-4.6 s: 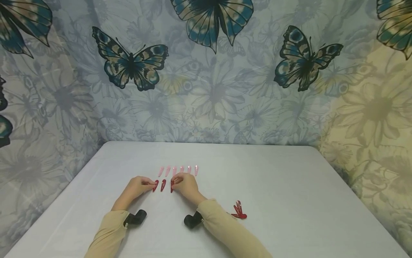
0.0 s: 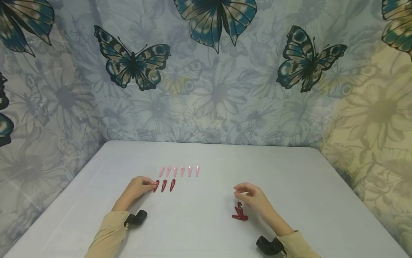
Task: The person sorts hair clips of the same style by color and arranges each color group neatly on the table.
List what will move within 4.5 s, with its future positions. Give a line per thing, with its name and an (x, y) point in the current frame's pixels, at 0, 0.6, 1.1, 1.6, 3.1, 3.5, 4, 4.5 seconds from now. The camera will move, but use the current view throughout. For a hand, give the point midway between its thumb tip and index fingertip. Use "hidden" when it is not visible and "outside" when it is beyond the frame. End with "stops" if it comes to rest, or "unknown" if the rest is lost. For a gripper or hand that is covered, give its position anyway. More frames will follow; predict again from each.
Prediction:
right hand: (240, 193) (242, 200) (243, 206) (244, 206) (243, 203) stops

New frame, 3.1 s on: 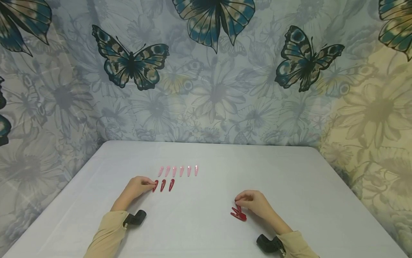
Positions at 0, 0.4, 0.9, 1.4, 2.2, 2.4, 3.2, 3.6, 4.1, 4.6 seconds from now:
red snap hair clip: (238, 206) (236, 205) (236, 204) (236, 201) (224, 193) (220, 191) (206, 186) (194, 185) (182, 184) (180, 184)
right hand: (242, 202) (241, 203) (241, 203) (240, 202) (229, 193) (225, 190) (210, 184) (199, 183) (187, 182) (185, 182)

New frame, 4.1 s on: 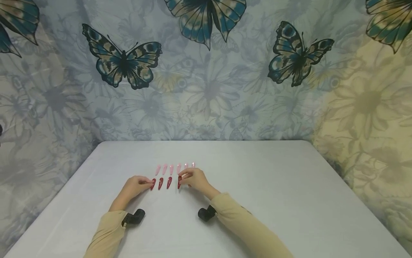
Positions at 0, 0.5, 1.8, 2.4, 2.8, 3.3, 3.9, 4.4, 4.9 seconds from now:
right hand: (184, 180) (182, 179) (182, 178) (182, 178) (182, 180) (193, 177) (222, 181) (236, 192) (240, 198)

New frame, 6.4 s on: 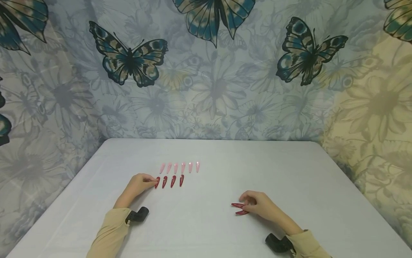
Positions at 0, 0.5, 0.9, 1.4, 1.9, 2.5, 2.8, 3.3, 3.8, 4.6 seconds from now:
red snap hair clip: (239, 206) (239, 201) (240, 204) (242, 201) (241, 200) (242, 200) (242, 200) (240, 199) (233, 193) (213, 193)
right hand: (247, 206) (248, 204) (247, 201) (248, 197) (248, 199) (246, 197) (246, 196) (244, 195) (236, 189) (217, 189)

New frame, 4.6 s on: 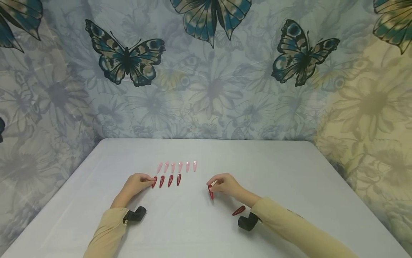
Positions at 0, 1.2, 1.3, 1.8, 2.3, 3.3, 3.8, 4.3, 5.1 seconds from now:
red snap hair clip: (210, 192) (189, 181) stops
right hand: (214, 188) (194, 178) (193, 178) (192, 178) (192, 176) (199, 174) (223, 175) (247, 201) (248, 210)

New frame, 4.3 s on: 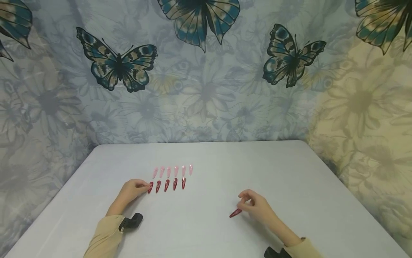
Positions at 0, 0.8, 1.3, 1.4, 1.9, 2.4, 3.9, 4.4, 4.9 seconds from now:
red snap hair clip: (236, 213) (235, 212) (233, 212) (234, 211) (238, 211) (239, 210) (194, 182) (190, 182) (190, 181)
right hand: (243, 202) (244, 211) (241, 209) (242, 209) (243, 205) (244, 208) (199, 180) (194, 182) (194, 181)

